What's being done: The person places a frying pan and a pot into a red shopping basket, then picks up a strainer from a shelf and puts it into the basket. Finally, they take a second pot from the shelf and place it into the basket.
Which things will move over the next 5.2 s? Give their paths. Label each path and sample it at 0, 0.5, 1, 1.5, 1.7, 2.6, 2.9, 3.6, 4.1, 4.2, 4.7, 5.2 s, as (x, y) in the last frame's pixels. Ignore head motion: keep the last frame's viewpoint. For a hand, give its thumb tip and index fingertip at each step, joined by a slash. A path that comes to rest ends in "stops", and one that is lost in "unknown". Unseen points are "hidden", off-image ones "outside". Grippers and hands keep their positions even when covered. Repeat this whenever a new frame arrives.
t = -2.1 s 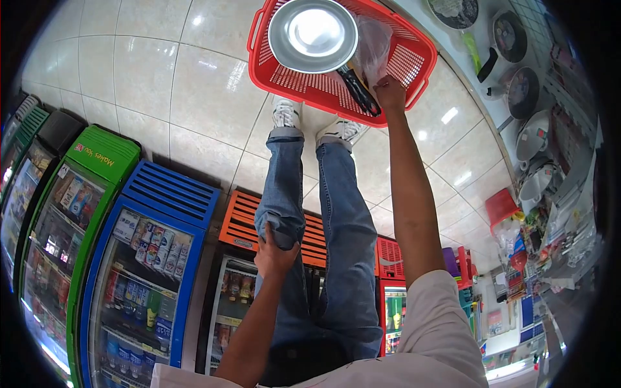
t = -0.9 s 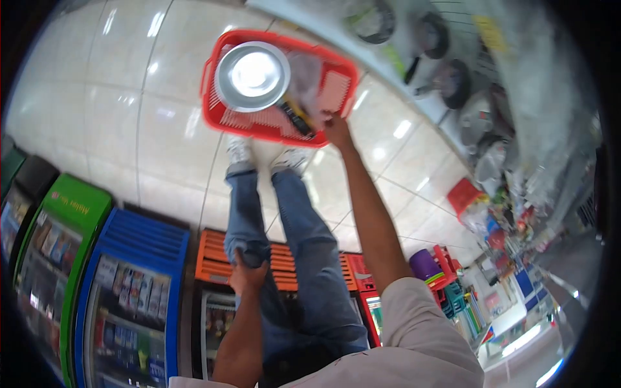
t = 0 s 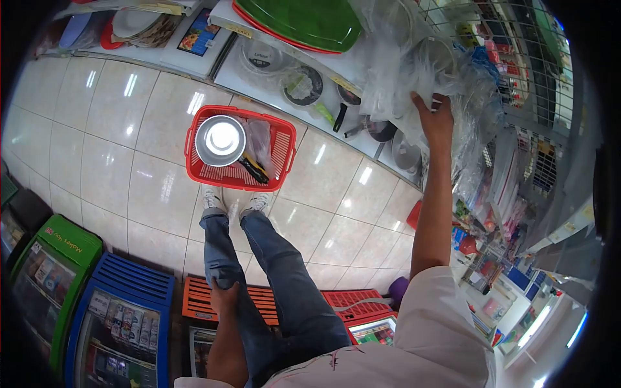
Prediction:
large white-rimmed strainer in a clear plastic bag: (435, 68) (441, 70) (441, 74) (490, 140) (486, 200) hidden hidden hidden hidden hidden hidden hidden
left hand: (237, 285)/(211, 278) (233, 284)/(207, 278) (229, 282)/(205, 278) (188, 258)/(168, 253) (181, 258)/(163, 245) unknown
right hand: (417, 96)/(436, 96) (441, 99)/(442, 103) (446, 94)/(446, 95) (484, 180)/(475, 188) (464, 254)/(455, 256) unknown

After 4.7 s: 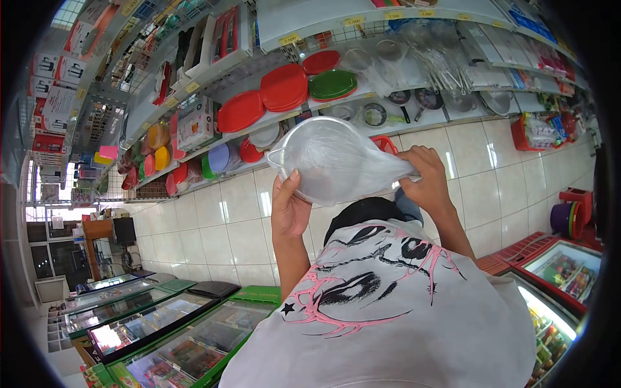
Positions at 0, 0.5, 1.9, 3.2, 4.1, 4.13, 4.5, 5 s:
large white-rimmed strainer in a clear plastic bag: (330, 162) (316, 178) (316, 177) (309, 169) (298, 190) (298, 192) (290, 199) (297, 192)
left hand: (292, 173)/(294, 152) (268, 196)/(268, 156) (268, 198)/(289, 170) (266, 179)/(273, 165) (242, 237)/(266, 156) (243, 240)/(265, 157) (236, 245)/(257, 160) (246, 225)/(269, 167)
right hand: (407, 178)/(402, 157) (393, 185)/(386, 167) (390, 169)/(388, 156) (378, 192)/(367, 158) (383, 182)/(369, 171) (381, 182)/(368, 171) (372, 189)/(357, 175) (363, 208)/(352, 168)

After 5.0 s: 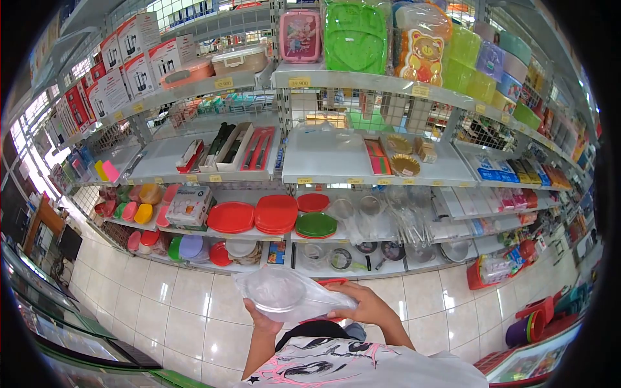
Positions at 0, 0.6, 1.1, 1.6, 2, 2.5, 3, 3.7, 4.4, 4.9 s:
large white-rimmed strainer in a clear plastic bag: (286, 294) (299, 270) (303, 265) (298, 270) (297, 271) (293, 275) (305, 287) (363, 326) (330, 291) (329, 293)
left hand: (242, 303)/(265, 271) (282, 284)/(272, 266) (283, 283)/(273, 270) (283, 284)/(279, 271) (284, 285)/(279, 271) (281, 288)/(273, 272) (285, 294)/(284, 286) (326, 365)/(305, 365) (339, 360)/(320, 366) (341, 358)/(324, 366)
right hand: (333, 314)/(330, 287) (343, 293)/(341, 292) (348, 290)/(343, 288) (344, 297)/(340, 293) (342, 298)/(340, 293) (339, 299)/(334, 292) (342, 305)/(342, 296) (386, 331)/(389, 333) (344, 298)/(344, 299) (342, 305)/(340, 302)

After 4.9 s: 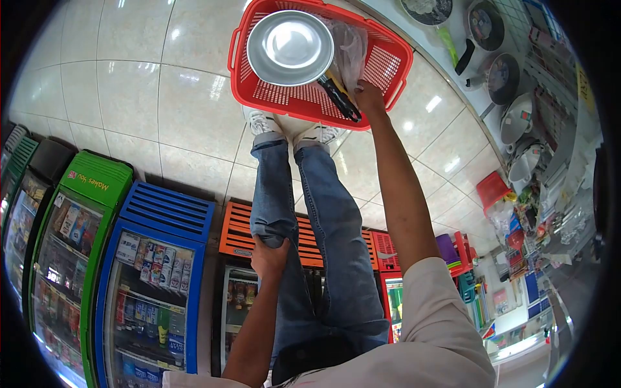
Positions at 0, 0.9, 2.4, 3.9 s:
left hand: (287, 242)/(253, 235) (288, 242)/(251, 235) (287, 242)/(253, 236) (272, 245)/(240, 234)
right hand: (356, 88)/(357, 76) (359, 93)/(360, 76) (364, 78)/(363, 60) (381, 152)/(382, 154)

